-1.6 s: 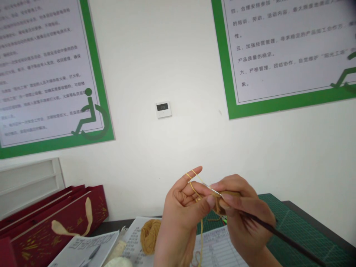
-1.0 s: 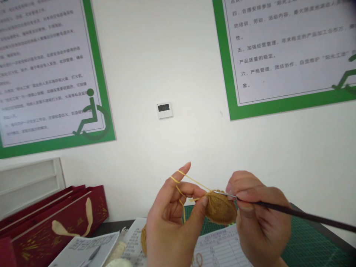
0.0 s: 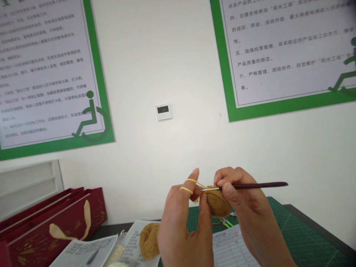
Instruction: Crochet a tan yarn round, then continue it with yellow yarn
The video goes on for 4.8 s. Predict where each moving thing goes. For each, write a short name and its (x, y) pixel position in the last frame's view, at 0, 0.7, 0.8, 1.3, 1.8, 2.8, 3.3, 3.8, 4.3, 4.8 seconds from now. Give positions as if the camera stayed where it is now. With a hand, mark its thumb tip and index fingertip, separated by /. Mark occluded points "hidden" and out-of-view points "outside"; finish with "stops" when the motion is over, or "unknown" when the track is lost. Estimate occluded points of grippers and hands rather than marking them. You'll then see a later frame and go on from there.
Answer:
crochet hook with dark red handle: (245, 186) (252, 197) (252, 197) (250, 197) (258, 232) (260, 191) (252, 200) (260, 195) (247, 202) (257, 191)
tan crocheted round: (218, 202) (222, 206) (221, 206) (219, 206) (225, 215) (225, 230) (219, 216) (225, 227) (217, 223) (217, 239)
yellow yarn strand: (192, 181) (182, 176) (181, 177) (178, 176) (186, 174) (180, 172) (175, 174) (187, 175) (180, 174) (189, 177)
left hand: (208, 197)/(193, 175) (214, 198)/(183, 166) (214, 198)/(183, 167) (211, 196)/(179, 166) (223, 202)/(192, 168) (215, 207)/(186, 165) (209, 198)/(177, 166) (217, 209)/(195, 170) (210, 200)/(184, 166) (210, 214)/(199, 174)
right hand: (224, 184)/(223, 190) (235, 195)/(228, 194) (235, 195)/(228, 193) (230, 196)/(224, 195) (227, 209)/(229, 209) (251, 196)/(241, 198) (222, 196)/(222, 201) (246, 199)/(238, 200) (220, 197)/(221, 200) (249, 192)/(241, 198)

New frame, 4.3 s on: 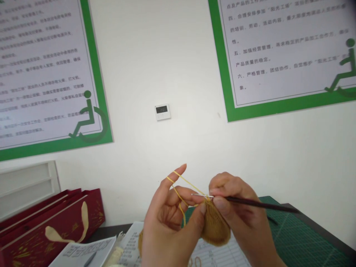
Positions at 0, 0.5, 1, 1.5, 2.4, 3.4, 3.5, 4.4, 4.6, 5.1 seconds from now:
crochet hook with dark red handle: (245, 202) (256, 190) (245, 207) (242, 179) (244, 180) (238, 181) (228, 181) (237, 182) (223, 184) (259, 226)
tan crocheted round: (215, 223) (215, 240) (211, 215) (209, 228) (206, 232) (204, 242) (204, 240) (195, 247) (208, 233) (219, 248)
yellow yarn strand: (177, 174) (187, 177) (184, 174) (193, 177) (195, 179) (199, 185) (197, 185) (201, 192) (192, 183) (206, 189)
left hand: (208, 200)/(182, 166) (208, 214)/(197, 174) (208, 199)/(190, 170) (204, 204)/(200, 176) (203, 209)/(202, 179) (201, 218)/(205, 186) (203, 216)/(201, 185) (199, 229)/(206, 195) (205, 212)/(199, 181) (219, 230)/(214, 190)
right hand: (218, 197)/(219, 200) (247, 192)/(239, 197) (214, 197)/(211, 194) (238, 177)/(233, 188) (235, 179)/(230, 187) (237, 176)/(233, 190) (227, 174)/(225, 189) (236, 178)/(233, 192) (213, 181)/(214, 193) (220, 207)/(220, 205)

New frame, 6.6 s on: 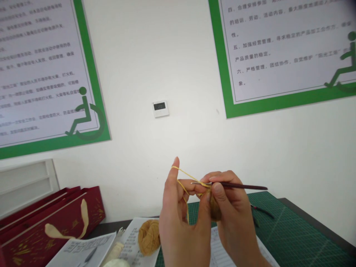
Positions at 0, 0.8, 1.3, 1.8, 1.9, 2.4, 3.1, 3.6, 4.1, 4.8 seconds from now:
crochet hook with dark red handle: (229, 185) (240, 187) (237, 188) (256, 185) (259, 189) (246, 223) (248, 189) (240, 182) (235, 183) (237, 176)
tan crocheted round: (215, 206) (213, 204) (213, 205) (208, 211) (208, 212) (206, 221) (204, 221) (203, 222) (199, 223) (195, 226)
left hand: (208, 192)/(174, 162) (199, 194)/(178, 163) (216, 194)/(181, 157) (211, 189)/(180, 159) (213, 189)/(180, 160) (212, 194)/(185, 163) (212, 191)/(181, 163) (212, 190)/(182, 163) (210, 192)/(182, 163) (207, 194)/(182, 165)
right hand: (216, 183)/(213, 184) (216, 183)/(217, 183) (218, 186)/(217, 185) (228, 180)/(227, 180) (226, 183)/(225, 183) (216, 202)/(218, 197) (225, 186)/(225, 188) (225, 182)/(223, 186) (220, 184)/(219, 186) (232, 181)/(225, 184)

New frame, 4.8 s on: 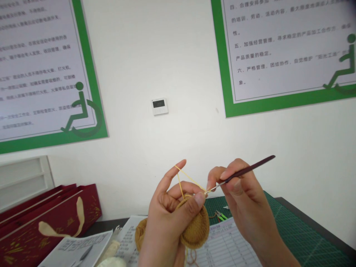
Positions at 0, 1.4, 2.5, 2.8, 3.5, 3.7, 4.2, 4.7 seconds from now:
crochet hook with dark red handle: (239, 174) (274, 207) (244, 175) (219, 176) (233, 185) (230, 225) (242, 175) (230, 179)
tan crocheted round: (195, 224) (196, 224) (194, 219) (194, 217) (195, 216) (199, 221) (195, 230) (196, 221)
yellow yarn strand: (179, 168) (178, 169) (173, 165) (180, 168) (174, 168) (178, 170) (188, 171) (182, 171)
left hand: (208, 192)/(182, 162) (209, 193)/(183, 163) (207, 187)/(174, 159) (206, 186)/(185, 161) (204, 183)/(177, 162) (207, 191)/(181, 163) (208, 197)/(195, 165) (208, 189)/(189, 165)
right hand: (234, 178)/(226, 181) (232, 199)/(228, 195) (235, 175)/(226, 183) (215, 171)/(215, 190) (211, 183)/(208, 184) (207, 197)/(204, 199) (239, 175)/(231, 185) (217, 179)/(212, 184)

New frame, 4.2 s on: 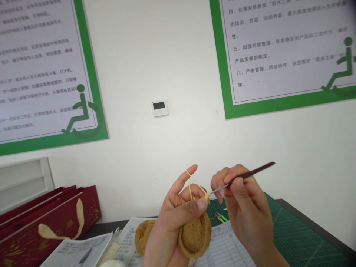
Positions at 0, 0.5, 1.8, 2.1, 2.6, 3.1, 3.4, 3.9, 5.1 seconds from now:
crochet hook with dark red handle: (241, 177) (229, 182) (265, 190) (276, 228) (272, 221) (235, 227) (258, 191) (217, 178) (231, 232)
tan crocheted round: (195, 232) (196, 223) (195, 219) (195, 220) (198, 220) (194, 219) (190, 220) (190, 220) (200, 233)
yellow yarn strand: (189, 174) (182, 173) (185, 174) (185, 174) (183, 175) (176, 171) (176, 170) (184, 175) (194, 178)
left hand: (208, 199)/(195, 167) (208, 191)/(189, 167) (206, 190)/(191, 170) (206, 191)/(191, 170) (207, 193)/(188, 170) (206, 192)/(178, 164) (204, 190)/(180, 164) (205, 195)/(191, 171) (211, 199)/(199, 173)
right hand: (238, 177)/(230, 187) (216, 181)/(211, 186) (231, 191)/(226, 191) (226, 205)/(218, 210) (224, 202)/(220, 200) (211, 202)/(208, 202) (228, 192)/(222, 192) (213, 177)/(209, 193) (212, 202)/(207, 213)

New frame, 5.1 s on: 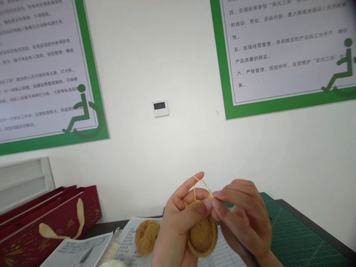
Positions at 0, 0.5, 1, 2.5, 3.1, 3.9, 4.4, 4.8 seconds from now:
crochet hook with dark red handle: (234, 231) (242, 177) (232, 178) (260, 230) (238, 219) (220, 176) (218, 176) (223, 179)
tan crocheted round: (202, 232) (193, 233) (196, 218) (195, 217) (199, 219) (194, 214) stops
yellow yarn strand: (196, 178) (193, 180) (188, 175) (188, 176) (190, 177) (190, 178) (191, 176) (186, 175)
left hand: (213, 199)/(200, 173) (211, 202)/(202, 176) (210, 191)/(197, 172) (206, 192)/(195, 174) (210, 194)/(195, 174) (209, 191)/(197, 175) stops
right hand: (214, 201)/(210, 213) (238, 179)/(229, 187) (220, 181)/(215, 183) (222, 205)/(214, 207) (208, 202)/(209, 203) (217, 172)/(214, 188) (215, 172)/(215, 187) (211, 178)/(213, 192)

